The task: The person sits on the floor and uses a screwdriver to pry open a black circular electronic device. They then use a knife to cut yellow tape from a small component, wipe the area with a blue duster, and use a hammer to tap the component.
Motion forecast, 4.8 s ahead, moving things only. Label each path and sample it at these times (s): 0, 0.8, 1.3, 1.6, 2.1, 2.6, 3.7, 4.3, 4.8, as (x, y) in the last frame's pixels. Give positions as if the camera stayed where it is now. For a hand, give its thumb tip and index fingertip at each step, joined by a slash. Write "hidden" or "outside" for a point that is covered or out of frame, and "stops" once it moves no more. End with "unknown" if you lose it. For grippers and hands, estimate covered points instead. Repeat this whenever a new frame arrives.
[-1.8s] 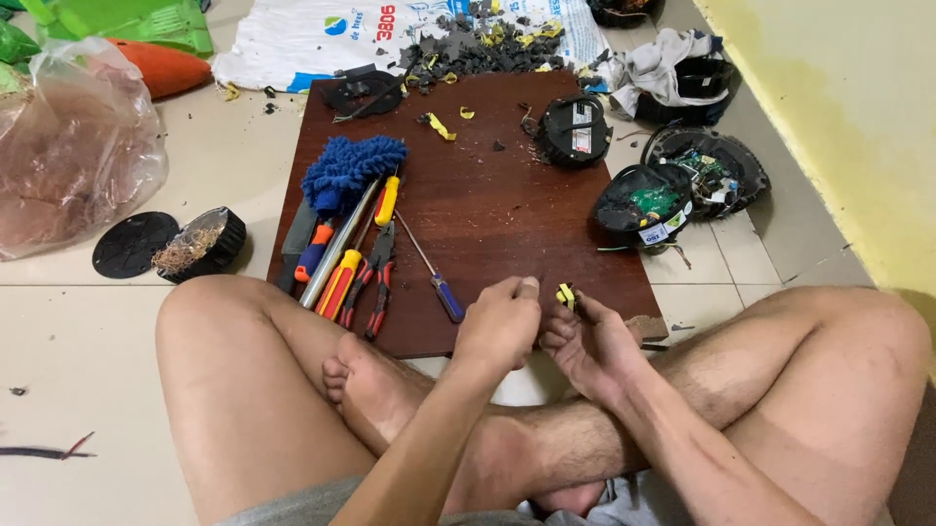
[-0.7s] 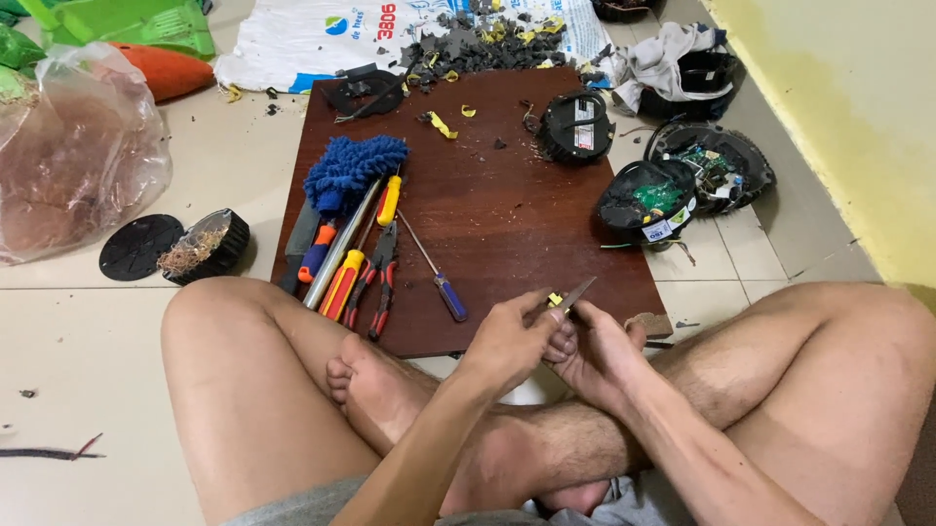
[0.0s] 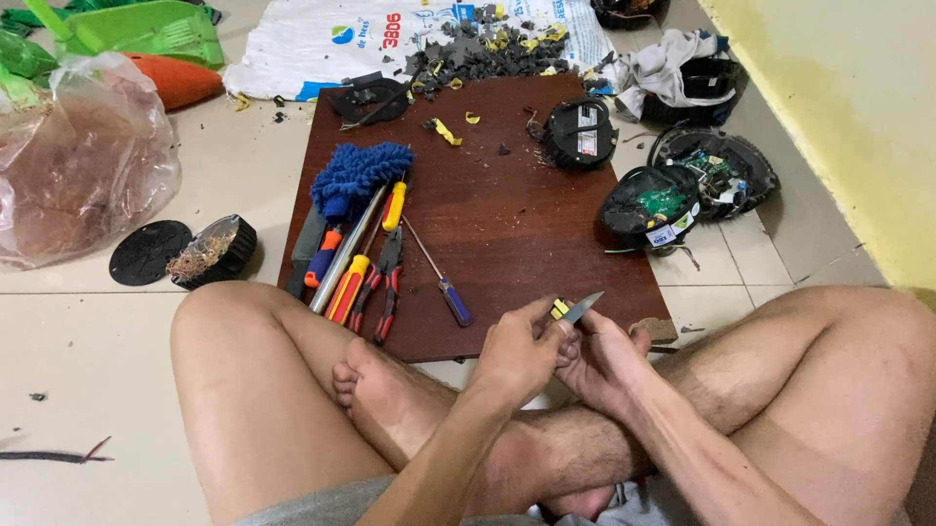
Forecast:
small yellow-taped transformer: (560, 308) (566, 308) (564, 312) (565, 311) (567, 298) (542, 281) (541, 282) (523, 283) (532, 276)
wooden-handled knife: (565, 321) (574, 320) (567, 326) (570, 325) (505, 324) (449, 317) (452, 298) stops
blue and orange screwdriver: (322, 257) (322, 257) (322, 257) (322, 257) (322, 257) (322, 257) (340, 242) (485, 274) (559, 214)
left hand: (570, 330)/(566, 305) (564, 324)/(559, 302) (573, 334)/(566, 310) (562, 324)/(559, 304) (517, 319)/(516, 315) (465, 302)/(462, 289) (337, 260)/(311, 254) (509, 283)/(492, 292) (397, 265)/(388, 264)
right hand: (573, 300)/(573, 321) (578, 299)/(579, 318) (577, 304)/(581, 324) (575, 308)/(581, 324) (581, 294)/(577, 301) (544, 280)/(549, 274) (537, 288)/(547, 272) (521, 308)/(521, 283) (543, 247)/(553, 249)

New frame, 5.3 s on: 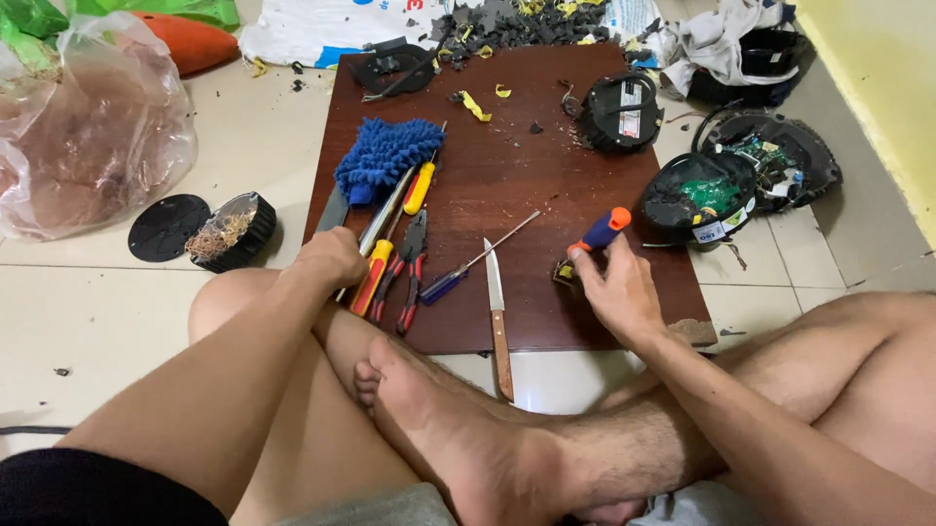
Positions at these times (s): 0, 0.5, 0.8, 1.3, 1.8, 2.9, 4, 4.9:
small yellow-taped transformer: (563, 273) (563, 273) (563, 273) (563, 273) hidden (584, 284) (584, 281) (588, 297)
blue and orange screwdriver: (604, 229) (593, 228) (582, 229) (569, 232) (553, 242) (641, 258) (611, 221) (600, 230)
steel pipe: (374, 231) (381, 200) (412, 230) (445, 284) (509, 257) (498, 282) (495, 264) (526, 255)
small yellow and red screwdriver: (418, 188) (418, 188) (410, 194) (412, 220) stops
blue microfiber duster: (385, 155) (366, 143) (365, 155) stops
left hand: (365, 261)/(343, 254) (385, 213)/(373, 221) (406, 232)/(418, 251) (449, 280)/(454, 293) (507, 308)/(488, 324) (498, 314)/(475, 327) (500, 287)/(477, 298) (522, 295)/(501, 305)
right hand: (566, 257)/(583, 250) (562, 256)/(581, 249) (560, 260)/(575, 255) (554, 262)/(573, 254) (543, 272)/(565, 261) (594, 265)/(607, 265) (584, 245)/(606, 246) (574, 256)/(599, 248)

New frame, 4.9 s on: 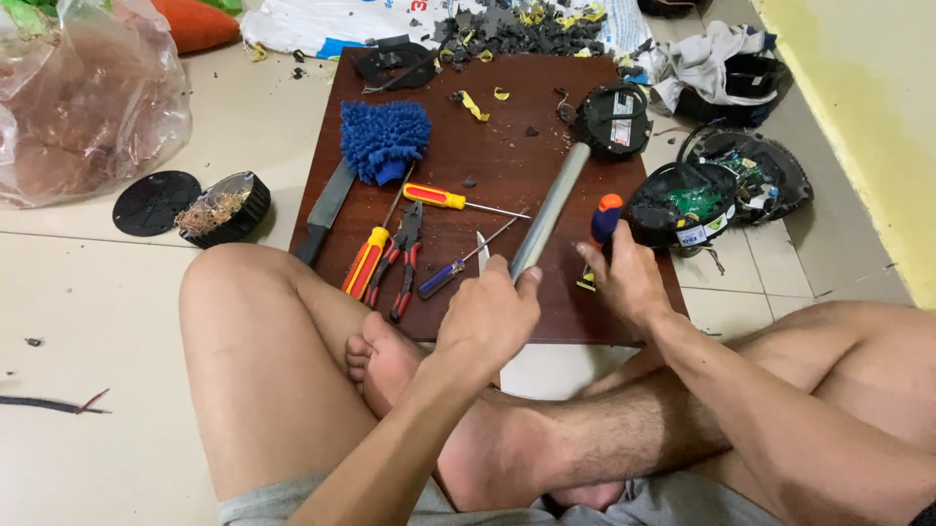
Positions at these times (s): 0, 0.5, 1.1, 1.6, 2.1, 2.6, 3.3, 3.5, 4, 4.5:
small yellow-taped transformer: (588, 279) (588, 279) (588, 279) (588, 279) (588, 279) (585, 283) (560, 278) (552, 276) (569, 274) (559, 284)
blue and orange screwdriver: (605, 219) (585, 226) (587, 238) (600, 236) (602, 239) (642, 236) (547, 312) (519, 312) stops
steel pipe: (537, 237) (552, 240) (559, 245) (565, 246) (580, 232) (470, 216) (450, 231) stops
left hand: (530, 274)/(507, 286) (542, 284)/(518, 296) (546, 286)/(518, 293) (548, 288)/(521, 294) (568, 287)/(541, 293) (462, 246)/(445, 237) (551, 277)/(550, 304) (521, 302)/(519, 302) (535, 323)/(525, 298) (530, 313)/(520, 320)
right hand: (576, 248)/(599, 243) (566, 258)/(588, 250) (568, 262)/(589, 255) (580, 265)/(602, 258) (581, 267)/(602, 259) (606, 252)/(614, 255) (566, 294)/(559, 278) (569, 296)/(574, 255) (563, 269)/(579, 276) (552, 292)/(575, 311)

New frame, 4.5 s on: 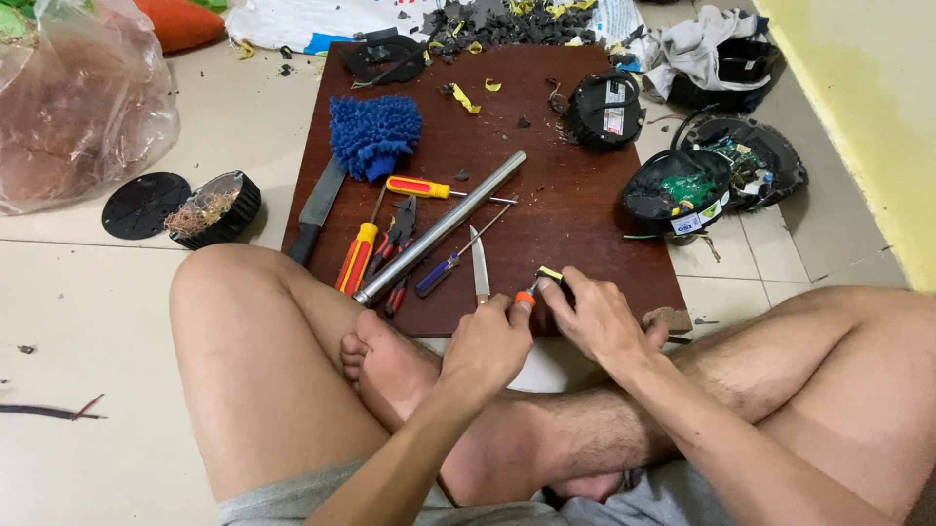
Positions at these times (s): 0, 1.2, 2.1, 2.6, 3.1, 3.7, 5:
small yellow-taped transformer: (550, 276) (557, 294) (551, 288) hidden hidden (574, 260) (565, 269)
wooden-handled knife: (483, 294) (483, 294) (483, 294) (483, 294) (483, 294) (483, 294) (528, 323)
blue and orange screwdriver: (518, 308) (528, 316) (533, 304) (524, 321) (521, 312) (481, 259) (467, 265)
left hand: (523, 306)/(513, 314) (527, 311)/(520, 324) (542, 313)/(523, 310) (529, 321)/(519, 328) (521, 305)/(518, 319) (493, 303)/(469, 268) (536, 318)/(534, 319)
right hand: (545, 285)/(569, 302) (547, 299)/(569, 317) (549, 272)/(557, 293) (540, 287)/(558, 307) (554, 272)/(575, 296) (588, 250)/(580, 260) (572, 264)/(573, 261)

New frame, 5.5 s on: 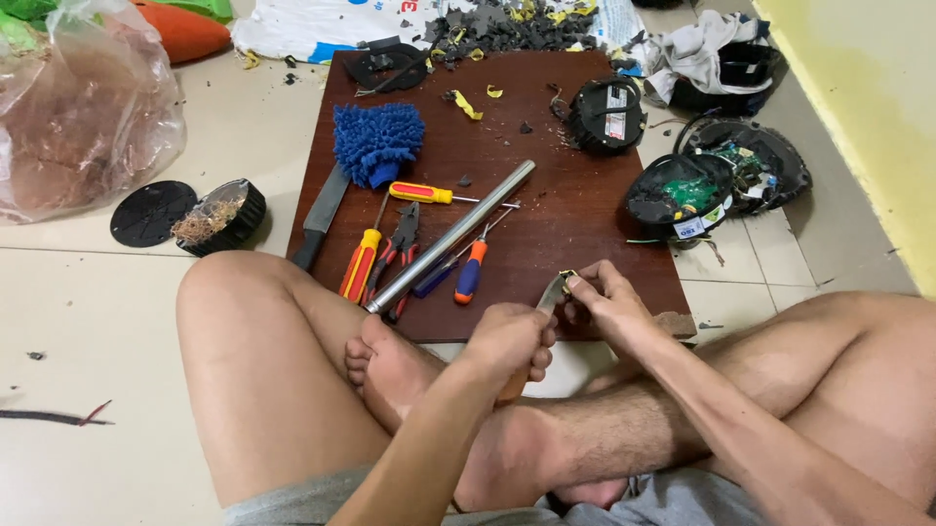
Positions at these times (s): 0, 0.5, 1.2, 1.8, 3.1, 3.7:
small yellow-taped transformer: (567, 281) (549, 286) (536, 291) (533, 312) (521, 279) (534, 307)
wooden-handled knife: (534, 327) (474, 260) (517, 283) stops
left hand: (539, 311)/(550, 322) (486, 248)/(486, 259) (538, 307)/(528, 294) (529, 320)/(528, 311) (492, 290)/(497, 292) (539, 303)/(522, 300)
right hand: (564, 277)/(567, 278) (560, 291)/(559, 289) (551, 293)/(542, 284) (543, 305)/(540, 301) (572, 281)/(561, 278) (568, 284)/(556, 288)

